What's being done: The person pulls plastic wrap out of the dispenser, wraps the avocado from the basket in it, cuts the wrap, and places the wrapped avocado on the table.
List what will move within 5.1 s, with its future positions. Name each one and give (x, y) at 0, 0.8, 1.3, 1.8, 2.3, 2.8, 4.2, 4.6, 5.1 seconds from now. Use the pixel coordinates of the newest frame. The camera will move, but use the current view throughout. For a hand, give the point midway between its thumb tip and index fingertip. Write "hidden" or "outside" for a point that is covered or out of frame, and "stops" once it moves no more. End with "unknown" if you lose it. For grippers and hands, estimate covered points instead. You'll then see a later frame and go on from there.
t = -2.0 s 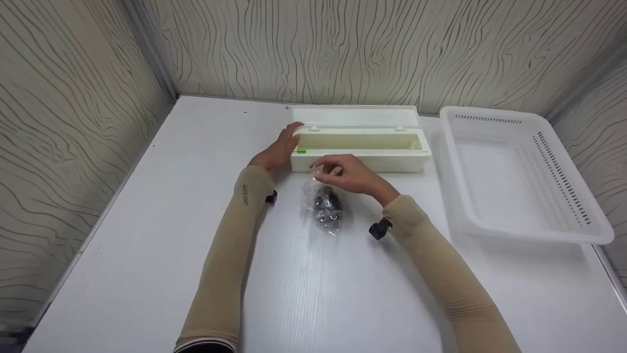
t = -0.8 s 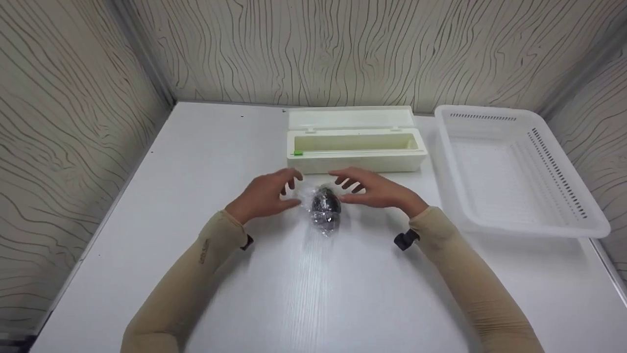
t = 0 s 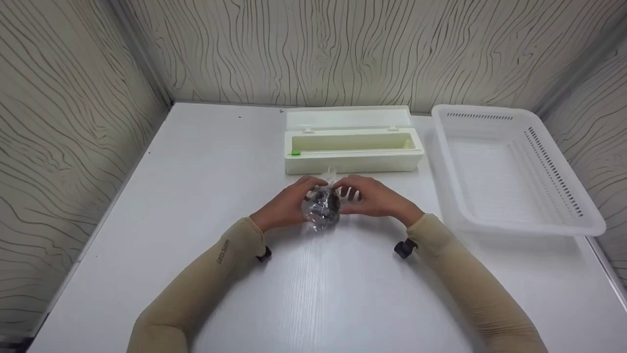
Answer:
dark avocado in clear plastic wrap: (321, 205) (328, 200) (333, 194) (337, 185) (336, 186) (334, 188) (336, 187) (341, 189) (341, 187)
left hand: (334, 212) (331, 203) (339, 196) (336, 190) (338, 193) (339, 197) (333, 192) (339, 195) (339, 199)
right hand: (342, 210) (347, 206) (352, 202) (351, 189) (347, 194) (345, 195) (355, 197) (361, 195) (361, 198)

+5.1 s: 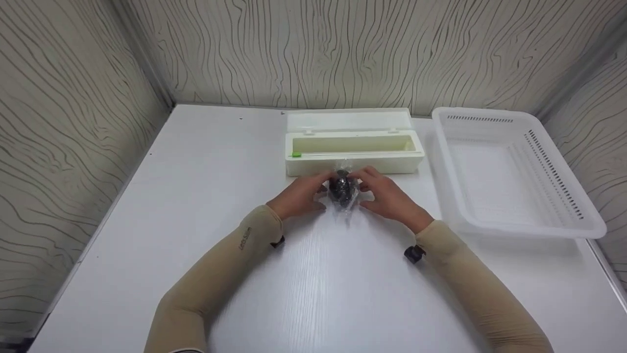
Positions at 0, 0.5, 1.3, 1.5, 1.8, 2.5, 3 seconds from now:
left hand: (340, 201) (347, 197) (349, 196) (348, 195) (349, 194) (349, 190) (348, 188)

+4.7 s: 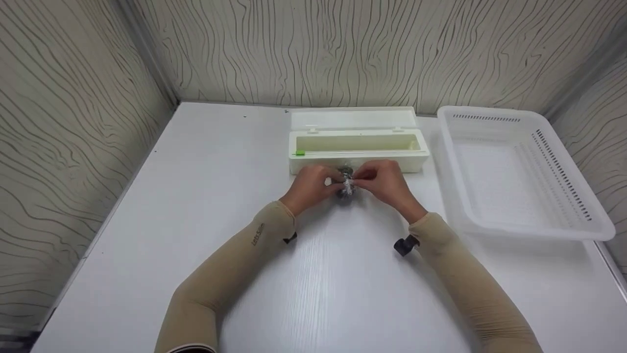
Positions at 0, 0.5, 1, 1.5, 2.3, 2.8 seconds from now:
right hand: (360, 188) (358, 190) (376, 170) (373, 187) (369, 205) (369, 201)

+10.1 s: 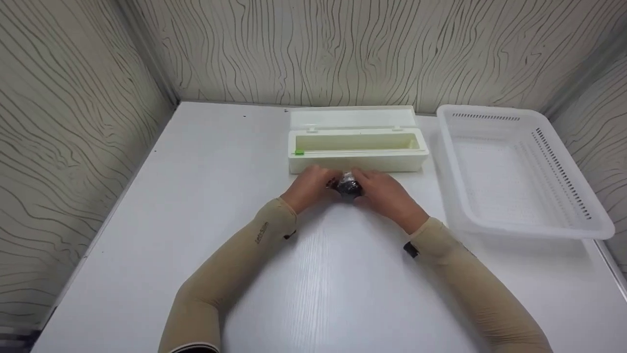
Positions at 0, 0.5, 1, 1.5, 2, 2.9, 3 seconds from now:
left hand: (349, 196) (350, 197) (352, 195) (356, 195) (360, 195) (371, 194) (372, 195)
right hand: (361, 196) (359, 195) (361, 195) (368, 194) (379, 183) (408, 140) (409, 141)

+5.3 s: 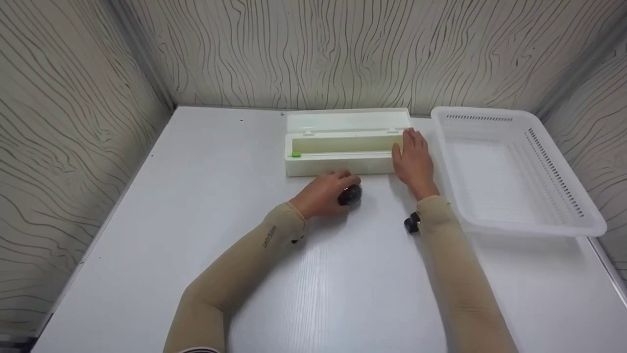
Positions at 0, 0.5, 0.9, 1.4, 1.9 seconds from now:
dark avocado in clear plastic wrap: (349, 194) (343, 186) (328, 175) (299, 156) (271, 144)
left hand: (363, 203) (357, 196) (342, 185) (313, 162) (285, 151)

